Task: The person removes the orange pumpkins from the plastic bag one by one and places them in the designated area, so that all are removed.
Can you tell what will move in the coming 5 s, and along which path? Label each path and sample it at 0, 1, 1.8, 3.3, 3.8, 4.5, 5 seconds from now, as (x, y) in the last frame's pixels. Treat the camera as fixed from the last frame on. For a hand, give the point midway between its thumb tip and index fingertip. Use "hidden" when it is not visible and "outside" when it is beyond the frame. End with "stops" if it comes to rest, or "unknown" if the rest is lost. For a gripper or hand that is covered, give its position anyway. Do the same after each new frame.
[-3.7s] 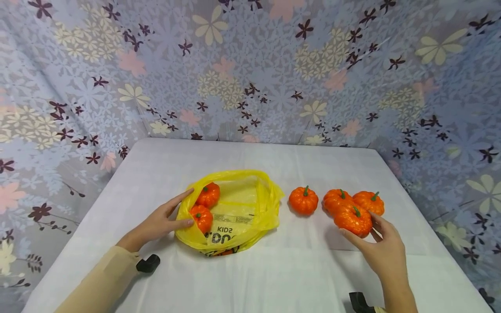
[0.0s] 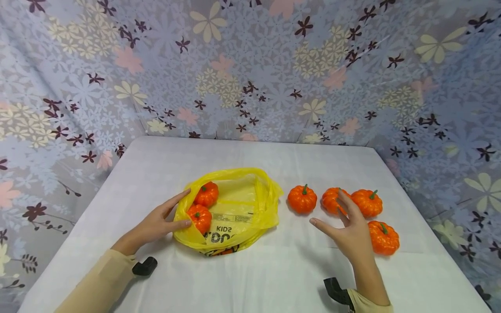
right hand: (330, 203) (281, 200) (258, 205) (216, 214) (210, 216) stops

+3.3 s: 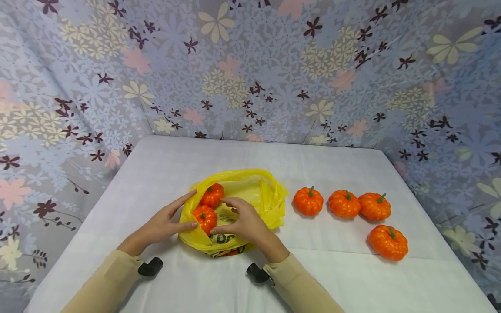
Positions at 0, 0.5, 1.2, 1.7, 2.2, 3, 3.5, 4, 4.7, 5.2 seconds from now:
orange pumpkin: (204, 219) (204, 219) (204, 218) (208, 218) (217, 214) (251, 196) (275, 200) (301, 212) (337, 228) (350, 234)
right hand: (222, 214) (216, 216) (214, 219) (217, 217) (227, 212) (262, 196) (287, 199) (314, 212) (348, 227) (361, 233)

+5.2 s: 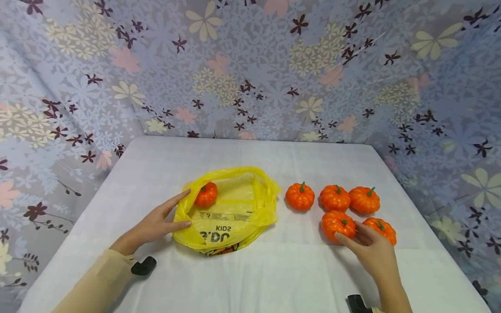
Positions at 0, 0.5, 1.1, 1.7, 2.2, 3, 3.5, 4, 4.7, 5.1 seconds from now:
right hand: (351, 227) (355, 232) (359, 231) (347, 215) (331, 214) (295, 208) (266, 203) (256, 204) (241, 199) (234, 199)

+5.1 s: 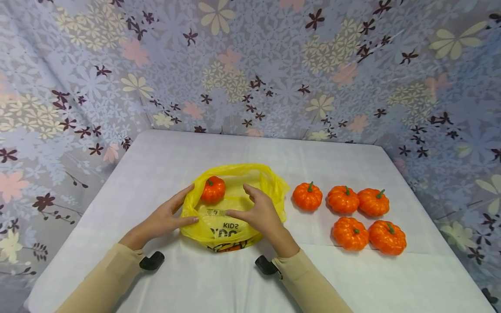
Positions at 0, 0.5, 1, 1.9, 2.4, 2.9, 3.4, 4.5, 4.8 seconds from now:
orange pumpkin: (213, 190) (213, 190) (213, 190) (213, 189) (214, 189) (216, 193) (221, 192) (284, 190) (301, 202)
right hand: (241, 197) (233, 196) (228, 194) (224, 189) (220, 190) (222, 192) (228, 192) (294, 193) (311, 204)

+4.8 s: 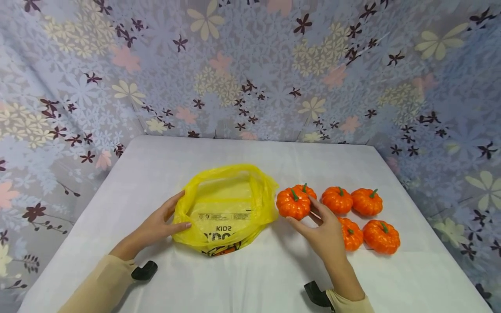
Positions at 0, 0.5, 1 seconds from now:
orange pumpkin: (294, 203) (305, 223) hidden
right hand: (304, 206) (315, 224) unknown

